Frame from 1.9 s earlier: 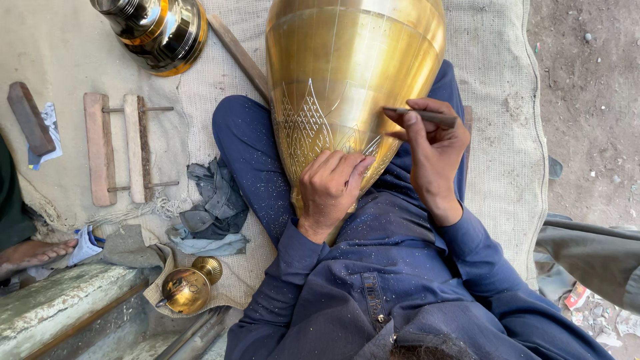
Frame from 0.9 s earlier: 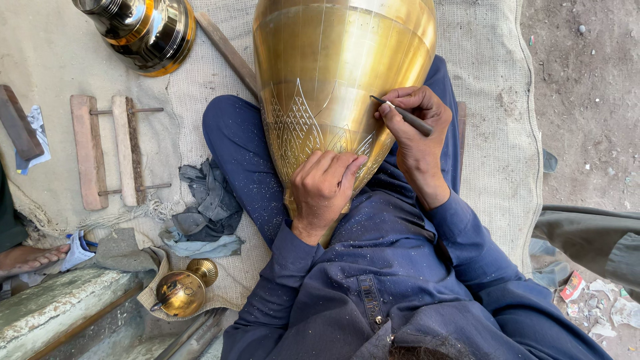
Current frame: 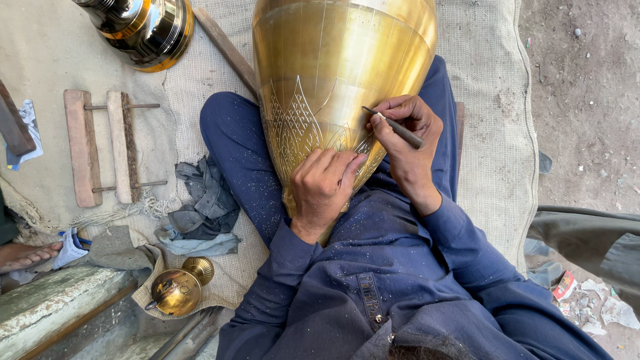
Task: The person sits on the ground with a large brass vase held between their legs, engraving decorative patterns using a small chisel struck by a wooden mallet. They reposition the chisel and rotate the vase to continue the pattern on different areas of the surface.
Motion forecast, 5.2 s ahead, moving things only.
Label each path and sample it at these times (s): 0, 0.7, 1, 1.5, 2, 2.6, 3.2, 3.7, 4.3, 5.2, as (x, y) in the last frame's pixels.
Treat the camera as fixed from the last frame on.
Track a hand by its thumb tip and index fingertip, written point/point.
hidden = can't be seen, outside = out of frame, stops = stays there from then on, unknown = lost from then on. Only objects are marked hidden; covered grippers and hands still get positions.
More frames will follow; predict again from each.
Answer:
small metal chisel: (394, 126) (388, 135) (381, 140) (404, 133) (298, 107) (293, 53) (325, 37) (331, 35) (331, 38) (330, 45)
dark wooden bar mallet: (459, 145) (459, 145) (459, 145) (459, 145) (459, 145) (470, 140) (458, 48) outside outside outside
left hand: (362, 158)/(353, 156) (362, 159)/(354, 157) (360, 159)/(353, 156) (358, 157)/(352, 150) (304, 110)/(307, 102) (311, 62)/(295, 38) (337, 48)/outside (342, 48)/outside (343, 52)/(333, 4) (343, 59)/(329, 13)
right hand: (378, 115)/(384, 114) (370, 123)/(378, 124) (364, 130)/(373, 131) (386, 129)/(391, 132) (444, 125)/(450, 122) (464, 132)/(470, 135) (439, 98)/(456, 32) (450, 37)/outside (436, 31)/outside (426, 33)/outside

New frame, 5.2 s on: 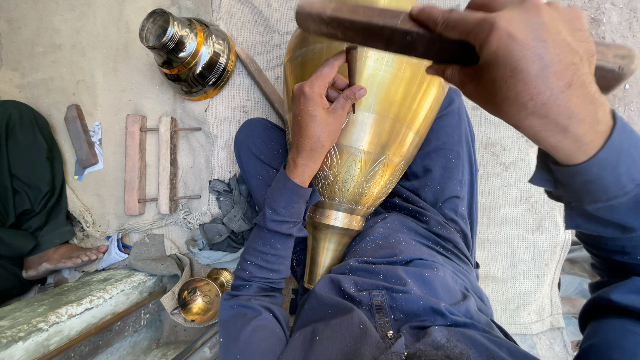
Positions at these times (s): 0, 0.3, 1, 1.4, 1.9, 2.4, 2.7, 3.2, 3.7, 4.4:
small metal chisel: (352, 78) (352, 79) (350, 83) (350, 88) (350, 92) (350, 95) (349, 96) (350, 102) (352, 105) (353, 110)
dark wooden bar mallet: (465, 43) (460, 39) (442, 43) (451, 44) (456, 63) (464, 53) (434, 48) (454, 72) (467, 67) (464, 69)
left hand: (363, 91)/(352, 51) (363, 91)/(349, 53) (363, 93)/(347, 55) (363, 98)/(344, 61) (364, 100)/(347, 65) (363, 103)/(345, 69) (362, 106)/(344, 72) (362, 110)/(344, 77) (365, 115)/(346, 80) (364, 119)/(347, 87)
right hand: (437, 69)/(432, 11) (440, 70)/(429, 18) (431, 78)/(415, 19) (428, 75)/(419, 17) (427, 79)/(410, 21) (424, 79)/(410, 22) (422, 83)/(405, 23) (419, 91)/(399, 30) (420, 87)/(401, 40) (420, 100)/(408, 41)

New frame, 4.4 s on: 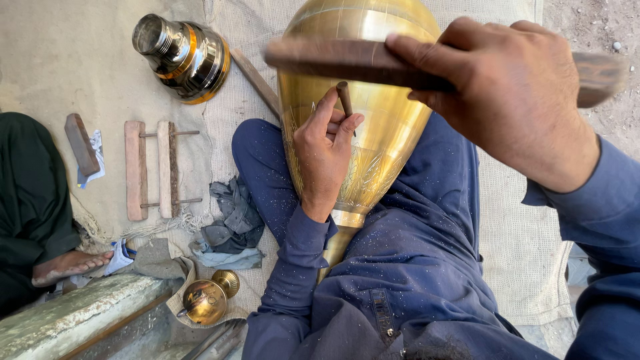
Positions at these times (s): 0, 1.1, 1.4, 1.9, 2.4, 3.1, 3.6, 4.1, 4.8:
small metal chisel: (348, 107) (316, 109) (360, 81) (394, 76) (401, 76) (402, 77) (404, 81) stops
dark wooden bar mallet: (445, 67) (435, 100) (448, 142) (465, 116) (510, 90) (514, 91) (496, 108) (515, 105) (499, 112)
left hand: (360, 116)/(341, 84) (330, 114)/(311, 88) (369, 93)/(364, 53) (394, 94)/(404, 55) (401, 98)/(413, 53) (402, 99)/(414, 56) (401, 103)/(416, 60) (401, 105)/(414, 64) (400, 108)/(413, 69)
right hand: (413, 96)/(397, 36) (434, 140)/(457, 74) (427, 174)/(459, 134) (451, 150)/(477, 111) (479, 134)/(506, 73) (486, 134)/(508, 84) (483, 148)/(505, 95) (483, 150)/(512, 98) (478, 153)/(508, 104)

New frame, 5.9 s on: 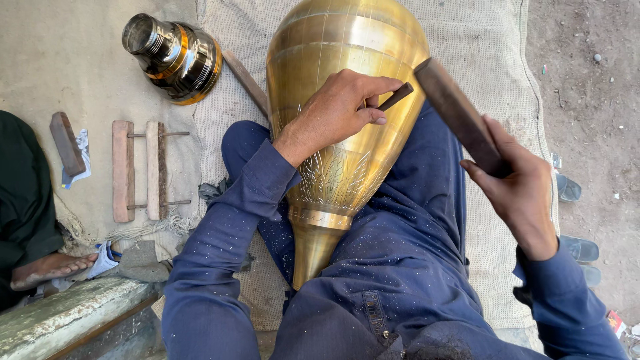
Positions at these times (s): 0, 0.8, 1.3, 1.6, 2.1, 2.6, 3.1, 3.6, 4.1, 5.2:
small metal chisel: (392, 100) (391, 103) (390, 107) (388, 109) (387, 113) (385, 119) (383, 122) (312, 100) (319, 98) (324, 101)
dark wooden bar mallet: (470, 130) (485, 135) (464, 142) (487, 143) (477, 150) (460, 152) (487, 154) (441, 141) (444, 47) (438, 45)
left hand: (387, 121)/(404, 82) (385, 124)/(404, 85) (383, 128)/(401, 92) (382, 130)/(400, 94) (379, 133)/(399, 96) (376, 137)/(397, 104) (375, 138)/(398, 109) (326, 103)/(305, 74) (333, 103)/(312, 70) (339, 109)/(319, 77)
right hand: (461, 169)/(488, 120) (461, 168)/(495, 122) (454, 180)/(483, 132) (453, 184)/(491, 134) (453, 182)/(495, 135) (449, 191)/(482, 145) (453, 189)/(494, 143) (441, 170)/(459, 121) (426, 71)/(400, 10) (397, 75)/(366, 20)

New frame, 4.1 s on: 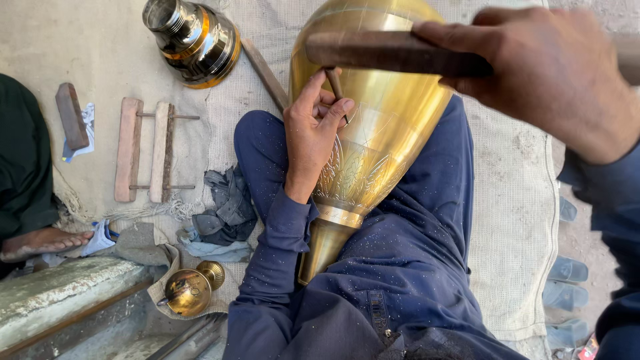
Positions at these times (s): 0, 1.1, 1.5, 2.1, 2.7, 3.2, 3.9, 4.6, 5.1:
small metal chisel: (338, 95) (342, 99) (342, 101) (344, 106) (343, 110) (344, 113) (344, 115) (345, 119) (347, 124)
dark wooden bar mallet: (475, 56) (471, 53) (475, 61) (470, 77) (459, 79) (459, 76) (437, 73) (427, 85) (475, 105)
left hand: (351, 102)/(335, 66) (356, 108)/(340, 74) (357, 110)/(342, 77) (356, 112)/(338, 81) (355, 116)/(340, 87) (357, 119)/(342, 90) (358, 123)/(344, 97) (357, 127)/(343, 101) (360, 129)/(345, 102)
right hand: (453, 79)/(436, 15) (425, 80)/(402, 20) (424, 87)/(402, 29) (418, 88)/(398, 37) (416, 94)/(396, 35) (412, 98)/(393, 42) (417, 105)/(399, 51) (415, 116)/(400, 60) (423, 124)/(410, 64)

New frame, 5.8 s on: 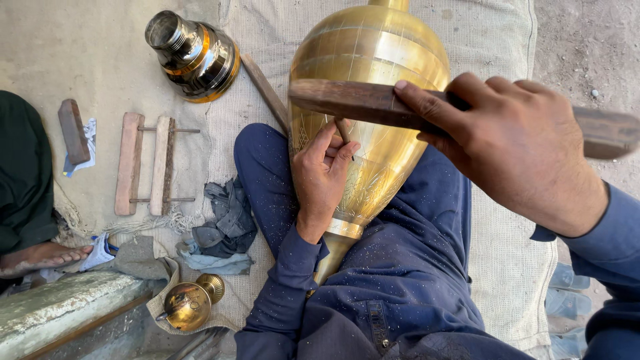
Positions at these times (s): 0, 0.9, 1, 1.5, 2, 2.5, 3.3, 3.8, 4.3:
small metal chisel: (346, 138) (331, 114) (330, 114) (333, 114) (334, 115) (334, 118) (335, 121) (337, 127) (337, 128)
dark wooden bar mallet: (466, 114) (448, 83) (429, 62) (418, 58) (415, 69) (449, 80) (415, 75) (441, 93) (429, 89)
left hand: (358, 143)/(345, 116) (343, 121)/(331, 95) (342, 120)/(329, 94) (345, 120)/(331, 95) (346, 123)/(330, 97) (348, 124)/(332, 98) (348, 129)/(333, 106) (348, 131)/(333, 107) (349, 133)/(334, 112)
right hand: (422, 140)/(404, 85) (425, 105)/(411, 55) (416, 93)/(405, 34) (389, 87)/(364, 36) (395, 94)/(374, 40) (401, 99)/(377, 49) (396, 105)/(376, 50) (395, 115)/(373, 67) (393, 118)/(372, 65)

